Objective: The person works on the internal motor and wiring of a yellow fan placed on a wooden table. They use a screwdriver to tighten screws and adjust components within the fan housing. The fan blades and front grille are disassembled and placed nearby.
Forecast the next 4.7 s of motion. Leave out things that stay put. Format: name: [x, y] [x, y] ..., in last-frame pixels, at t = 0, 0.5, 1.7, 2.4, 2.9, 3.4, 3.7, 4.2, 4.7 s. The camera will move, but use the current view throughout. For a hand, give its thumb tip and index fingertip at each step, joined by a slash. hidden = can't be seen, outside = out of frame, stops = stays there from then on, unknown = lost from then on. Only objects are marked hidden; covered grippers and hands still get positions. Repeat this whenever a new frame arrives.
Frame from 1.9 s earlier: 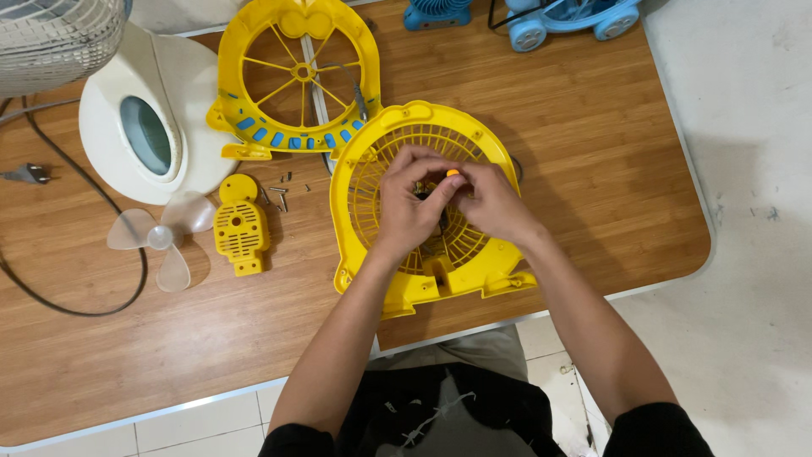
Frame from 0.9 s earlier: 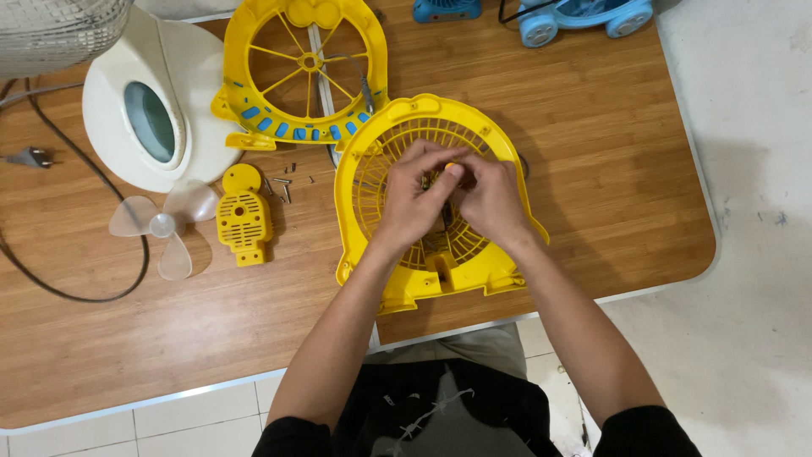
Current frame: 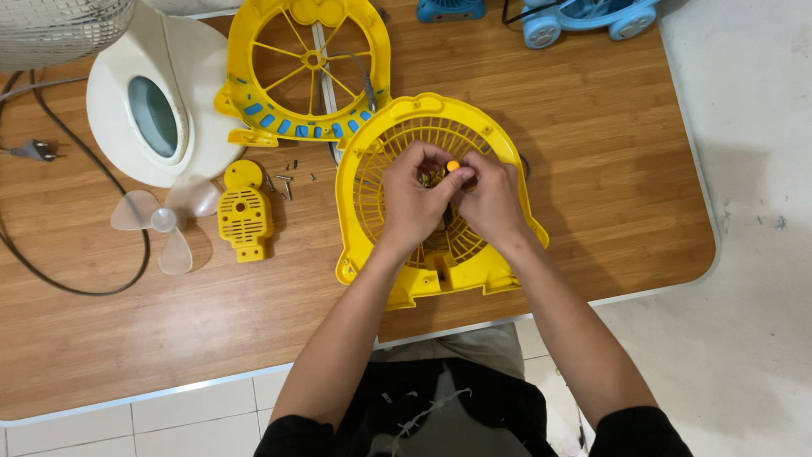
left hand: [468, 171]/[450, 160] [460, 171]/[464, 159] [460, 179]/[470, 162] [467, 180]/[466, 163] [464, 181]/[456, 171] [475, 189]/[453, 177] [460, 183]/[456, 167] [466, 185]/[450, 161] [460, 185]/[463, 167]
right hand: [448, 182]/[455, 166] [461, 183]/[454, 164] [456, 186]/[453, 169] [459, 190]/[452, 180] [455, 185]/[451, 172] [460, 192]/[441, 178] [452, 191]/[451, 179] [461, 190]/[440, 176] [452, 185]/[448, 172]

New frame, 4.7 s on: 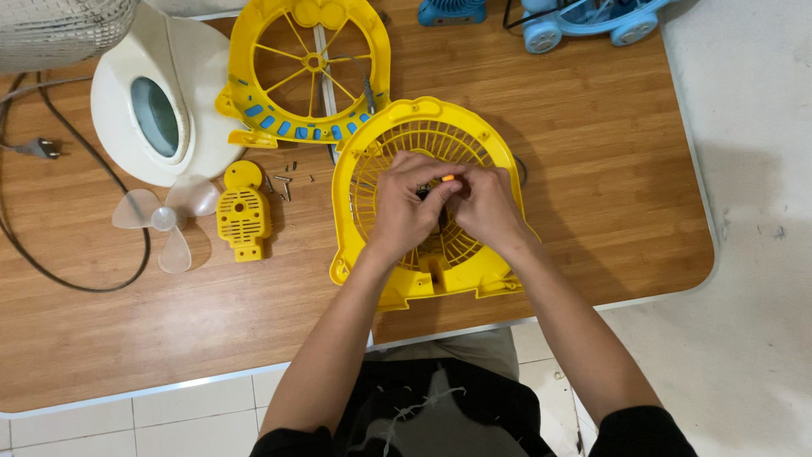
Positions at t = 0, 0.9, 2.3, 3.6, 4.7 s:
left hand: [457, 187]/[460, 168] [458, 189]/[454, 172] [467, 176]/[440, 176] [444, 195]/[444, 176] [458, 190]/[455, 174]

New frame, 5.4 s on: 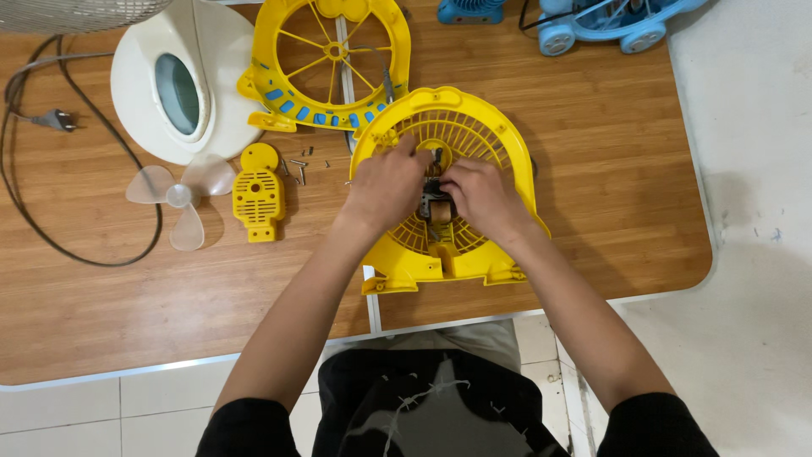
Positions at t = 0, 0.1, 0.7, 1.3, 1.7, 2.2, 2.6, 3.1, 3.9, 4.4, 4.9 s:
left hand: [414, 177]/[420, 163] [420, 185]/[424, 172] [420, 180]/[416, 180] [427, 221]/[418, 179] [424, 214]/[414, 177] [420, 219]/[418, 178] [421, 218]/[414, 184] [421, 220]/[410, 184] [422, 224]/[409, 185] [427, 220]/[416, 182] [427, 218]/[418, 186]
right hand: [446, 185]/[445, 181] [446, 185]/[445, 182] [441, 190]/[452, 186] [448, 232]/[445, 173] [441, 223]/[444, 173] [459, 215]/[454, 174] stops

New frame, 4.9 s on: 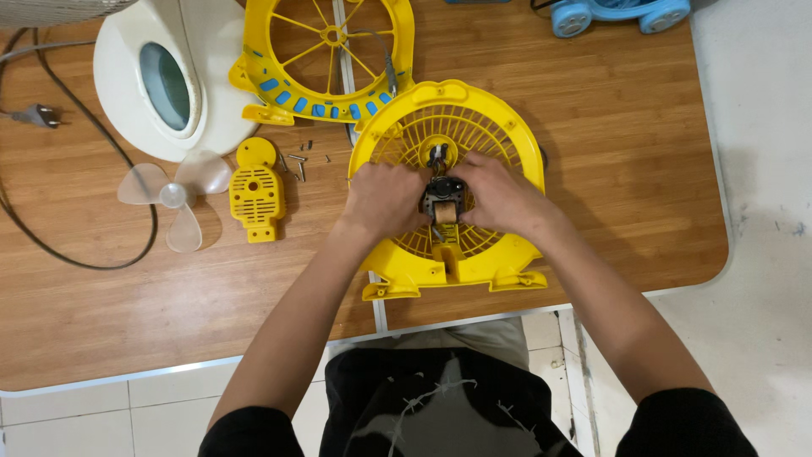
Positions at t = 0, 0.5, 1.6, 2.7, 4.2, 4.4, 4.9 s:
yellow fan housing with motor: [447, 185] [447, 171] [453, 173] [455, 174] [451, 166] stops
left hand: [427, 222]/[417, 188] [425, 206]/[415, 175] [412, 174]/[411, 171] [407, 173]/[408, 170] [431, 203]/[429, 159] [432, 203]/[424, 170] [428, 203]/[419, 171]
right hand: [464, 222]/[449, 179] [462, 205]/[455, 166] [452, 218]/[445, 162] [451, 217]/[449, 161] [462, 210]/[460, 158] stops

